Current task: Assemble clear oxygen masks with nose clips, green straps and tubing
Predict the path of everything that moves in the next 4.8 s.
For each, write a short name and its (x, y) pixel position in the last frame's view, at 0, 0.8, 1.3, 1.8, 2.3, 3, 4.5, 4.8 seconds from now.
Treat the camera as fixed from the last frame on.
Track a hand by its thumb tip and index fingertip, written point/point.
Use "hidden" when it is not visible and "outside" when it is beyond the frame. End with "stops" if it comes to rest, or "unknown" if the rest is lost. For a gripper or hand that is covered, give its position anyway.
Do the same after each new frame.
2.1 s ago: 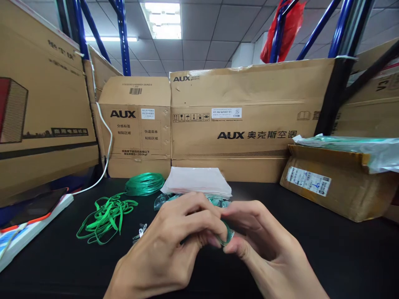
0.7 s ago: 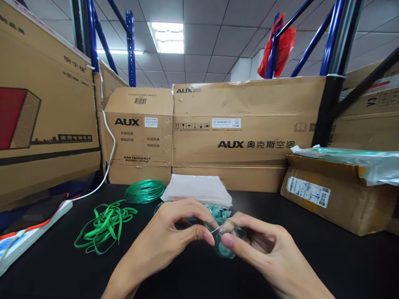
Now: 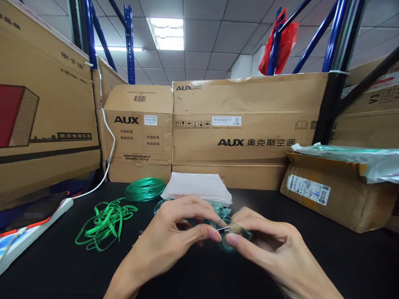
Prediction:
clear green-tinted oxygen mask: (228, 239) (222, 238) (226, 247) (229, 257) (228, 253) (226, 246) (232, 245) (233, 247)
metal nose clip: (223, 229) (224, 247) (228, 255) (230, 266) (229, 260) (226, 254) (235, 260) (237, 263)
left hand: (222, 232)/(226, 232) (228, 257)/(227, 241) (224, 250)/(226, 251) (228, 254)/(222, 261) (225, 252)/(221, 261) (219, 232)/(220, 247) (225, 251)/(229, 249) (224, 254)/(229, 253)
right hand: (221, 236)/(225, 245) (226, 248)/(227, 246) (226, 245)/(232, 256) (228, 254)/(229, 275) (230, 248)/(231, 269) (226, 250)/(232, 258) (231, 255)/(236, 268) (233, 257)/(241, 272)

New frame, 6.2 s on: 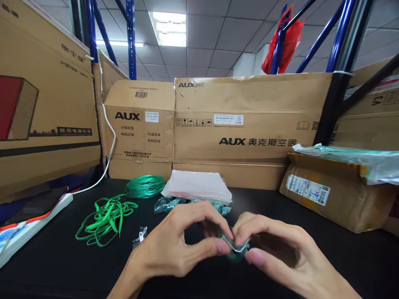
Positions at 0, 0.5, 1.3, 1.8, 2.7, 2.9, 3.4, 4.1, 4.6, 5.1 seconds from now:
clear green-tinted oxygen mask: (235, 247) (234, 250) (221, 254) (215, 244) (220, 211) (223, 214) (224, 244) (228, 247) (249, 243) (250, 239)
metal nose clip: (237, 250) (230, 236) (223, 229) (218, 220) hidden hidden (215, 240) (213, 245) (233, 238) (237, 237)
green elastic strap: hidden hidden hidden hidden hidden hidden hidden (117, 179) (226, 219) (207, 275)
left hand: (232, 248)/(233, 243) (226, 233)/(225, 234) (217, 226)/(220, 230) (218, 218)/(218, 210) (216, 200)/(224, 207) (220, 201)/(231, 207) (182, 206)/(181, 214) (131, 147)/(129, 149) (213, 189)/(210, 195) (192, 232)/(192, 227)
right hand: (240, 242)/(236, 249) (229, 232)/(228, 242) (224, 221)/(222, 238) (221, 219)/(213, 215) (223, 218)/(216, 193) (219, 222)/(216, 197) (222, 246)/(218, 231) (223, 249)/(215, 237) (242, 242)/(235, 229) (234, 232)/(226, 220)

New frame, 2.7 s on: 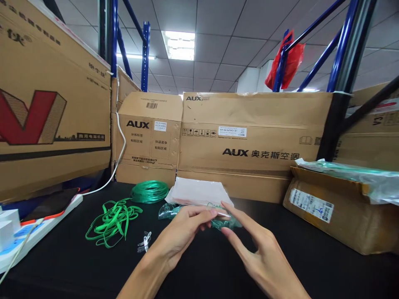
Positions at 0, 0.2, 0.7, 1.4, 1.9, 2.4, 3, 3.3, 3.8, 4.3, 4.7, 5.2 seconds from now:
clear green-tinted oxygen mask: (223, 219) (225, 223) (225, 252) (229, 255) (249, 253) (249, 249) stops
metal nose clip: hidden hidden (216, 250) (214, 254) (234, 249) (238, 248) stops
green elastic strap: hidden hidden hidden (131, 185) (228, 228) (208, 283) (208, 283) (208, 283) (212, 283) (207, 276) (208, 272) (209, 268)
left hand: (219, 210)/(226, 217) (223, 211)/(232, 217) (186, 214)/(184, 222) (143, 156)/(141, 157) (216, 199)/(214, 205) (194, 240)/(195, 235) (171, 228)/(169, 235) (200, 236)/(201, 230) (209, 227)/(215, 229) (212, 243)/(211, 226) (212, 231)/(214, 234) (221, 239)/(226, 237)
right hand: (224, 227)/(219, 203) (220, 231)/(218, 207) (223, 256)/(219, 241) (224, 259)/(217, 247) (242, 254)/(236, 240) (235, 242)/(228, 230) (231, 253)/(225, 246) (226, 248)/(219, 246) (216, 238)/(215, 244) (226, 233)/(229, 248) (228, 235)/(228, 248) (232, 228)/(231, 237)

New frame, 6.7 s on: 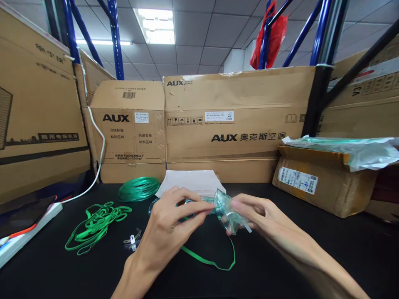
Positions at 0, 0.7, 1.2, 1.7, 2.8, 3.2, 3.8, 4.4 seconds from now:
clear green-tinted oxygen mask: (229, 213) (223, 216) (222, 215) (222, 213) (214, 221) (220, 213) (215, 205) (214, 207)
left hand: (203, 209)/(215, 206) (201, 206)/(213, 203) (213, 210)/(223, 201) (215, 212)/(221, 196) (205, 210)/(220, 199) (210, 215)/(223, 195) (218, 218)/(224, 203) (212, 214)/(219, 202)
right hand: (228, 204)/(226, 215) (226, 203)/(218, 222) (226, 204)/(215, 214) (225, 204)/(212, 210) (217, 210)/(213, 209) (221, 206)/(220, 213) (225, 207)/(220, 212) (231, 203)/(228, 205)

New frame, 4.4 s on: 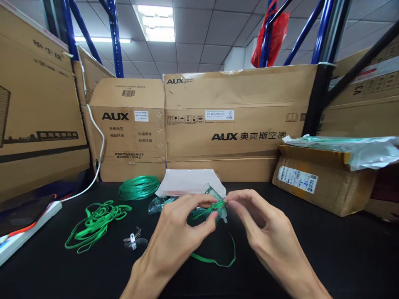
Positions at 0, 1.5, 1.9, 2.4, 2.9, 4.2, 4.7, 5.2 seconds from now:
clear green-tinted oxygen mask: (214, 205) (217, 205) (220, 202) (237, 194) (235, 218) (227, 222) (223, 215) (221, 204)
green elastic strap: (204, 259) (209, 253) (224, 262) (209, 239) (207, 233) (190, 264) (180, 268) (200, 253)
left hand: (212, 213)/(219, 201) (215, 216)/(221, 203) (230, 233)/(223, 233) (216, 238)/(218, 244) (193, 202)/(198, 204) (201, 193)/(205, 189) (191, 186)/(192, 187) (200, 194)/(202, 195)
right hand: (231, 201)/(228, 204) (223, 199)/(214, 190) (222, 200)/(219, 191) (235, 191)/(234, 200) (236, 229)/(225, 208) (234, 236)/(213, 208) (228, 228)/(212, 200) (220, 214)/(214, 194)

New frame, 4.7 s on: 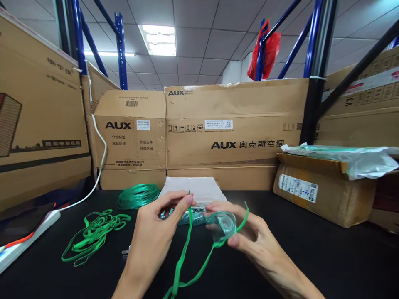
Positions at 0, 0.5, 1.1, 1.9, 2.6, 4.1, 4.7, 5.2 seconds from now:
clear green-tinted oxygen mask: (222, 227) (220, 215) (218, 223) (218, 224) (226, 228) (219, 219) (222, 210) (220, 206)
green elastic strap: (180, 282) (199, 267) (192, 271) (195, 268) (206, 233) (206, 225) (208, 227) (209, 215)
left hand: (191, 197)/(192, 197) (200, 204)/(201, 205) (198, 206)/(200, 209) (212, 216)/(215, 228) (222, 230)/(225, 216) (218, 225)/(218, 215) (212, 227)/(218, 203) (212, 217)/(218, 208)
right hand: (227, 240)/(212, 211) (219, 225)/(213, 204) (216, 230)/(210, 206) (217, 223)/(212, 221) (225, 220)/(221, 226) (251, 200)/(246, 194) (220, 218)/(217, 206) (214, 219)/(219, 201)

